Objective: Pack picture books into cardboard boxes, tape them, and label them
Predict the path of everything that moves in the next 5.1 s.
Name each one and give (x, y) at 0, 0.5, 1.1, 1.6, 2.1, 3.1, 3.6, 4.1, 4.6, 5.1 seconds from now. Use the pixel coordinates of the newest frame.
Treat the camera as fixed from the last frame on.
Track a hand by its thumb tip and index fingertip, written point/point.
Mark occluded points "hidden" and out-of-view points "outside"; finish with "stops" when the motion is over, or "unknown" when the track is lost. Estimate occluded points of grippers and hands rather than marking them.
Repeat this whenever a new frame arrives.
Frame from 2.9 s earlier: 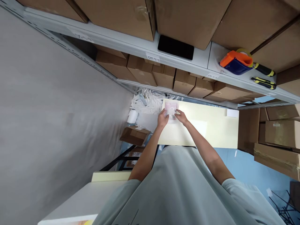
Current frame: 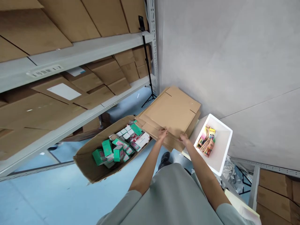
brown cardboard box: (171, 114) (169, 118) (241, 109) outside outside outside outside outside outside outside
left hand: (168, 126)/(167, 125) (162, 130)/(159, 132) (201, 130)/(197, 128) (260, 194)/(253, 187) outside outside outside outside outside outside
right hand: (176, 129)/(177, 129) (173, 136)/(175, 138) (238, 161)/(240, 158) outside outside outside outside outside outside outside

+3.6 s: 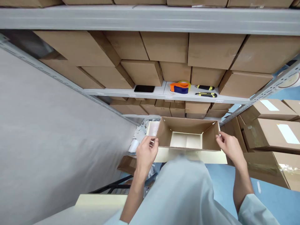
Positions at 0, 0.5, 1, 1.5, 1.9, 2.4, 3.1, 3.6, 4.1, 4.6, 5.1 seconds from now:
left hand: (156, 139)/(158, 141) (163, 140)/(167, 139) (162, 145)/(171, 139) (166, 136)/(168, 132) (168, 131)/(165, 129) (169, 131)/(164, 126) (169, 132)/(165, 126) (169, 131)/(166, 126) (168, 131)/(165, 127) (169, 123)/(169, 118) (168, 103)/(169, 99)
right hand: (216, 136)/(217, 141) (205, 130)/(206, 130) (208, 114)/(209, 116) (203, 116)/(204, 120) (201, 130)/(202, 128) (200, 130)/(202, 126) (200, 129)/(201, 124) (200, 129)/(201, 125) (199, 129)/(201, 126) (192, 114)/(193, 109) (179, 90)/(180, 85)

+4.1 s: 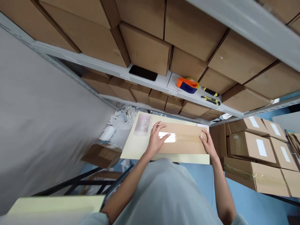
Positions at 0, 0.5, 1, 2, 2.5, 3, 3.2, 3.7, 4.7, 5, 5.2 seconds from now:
orange and blue tape dispenser: (187, 85) (187, 85) (183, 84) (199, 102) (204, 107) (198, 117) (196, 119) (196, 132) (191, 133) (195, 129) (195, 130)
left hand: (169, 133)/(166, 128) (174, 126)/(176, 120) (183, 106)/(184, 102) (184, 117)/(162, 109) (161, 126)/(160, 127) (145, 139)/(144, 139) (146, 134)/(145, 132) (146, 129)/(145, 130) (124, 134)/(124, 138) (115, 135)/(115, 137) (110, 138)/(110, 140)
right hand: (201, 136)/(201, 132) (202, 122)/(202, 116) (187, 90)/(189, 85) (194, 116)/(199, 112) (194, 123)/(202, 121) (190, 128)/(201, 123) (190, 131)/(200, 125) (193, 140)/(203, 136) (185, 135)/(193, 136) (189, 130)/(197, 133) (188, 133)/(197, 135)

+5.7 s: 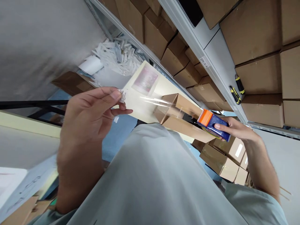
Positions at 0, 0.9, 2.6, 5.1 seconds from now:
brown cardboard box: (180, 116) (180, 116) (187, 120) (195, 124)
orange and blue tape dispenser: (214, 125) (206, 127) (227, 133) (238, 133)
left hand: (125, 92)/(123, 94) (139, 94)/(137, 94) (176, 107)/(174, 103) (184, 92)/(175, 81)
right hand: (213, 127)/(213, 130) (208, 132)/(206, 130) (212, 135)/(207, 133) (223, 132)/(225, 133)

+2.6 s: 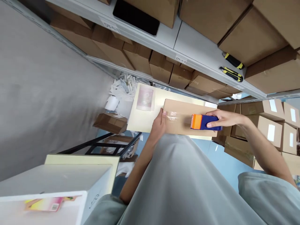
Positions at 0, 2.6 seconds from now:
orange and blue tape dispenser: (205, 122) (245, 114)
left hand: (167, 111)/(168, 107) (162, 95)/(157, 88)
right hand: (207, 127)/(207, 126) (232, 118)/(236, 118)

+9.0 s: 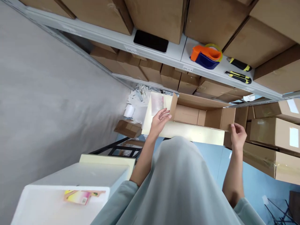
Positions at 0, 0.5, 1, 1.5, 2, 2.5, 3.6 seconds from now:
pink picture book in clear wrap: (157, 103) (157, 103) (158, 103) (151, 100) (193, 111) (206, 116) (201, 116)
left hand: (171, 116)/(168, 109) (153, 110)/(149, 107) (162, 115)/(163, 109) (149, 105)/(146, 96) (191, 112)/(190, 107) (204, 114)/(201, 115) (180, 116)/(176, 110)
right hand: (232, 123)/(233, 124) (151, 118)/(152, 112) (163, 108)/(163, 108) (154, 105)/(153, 104) (206, 109)/(203, 110) (216, 116)/(213, 117) (229, 125)/(227, 123)

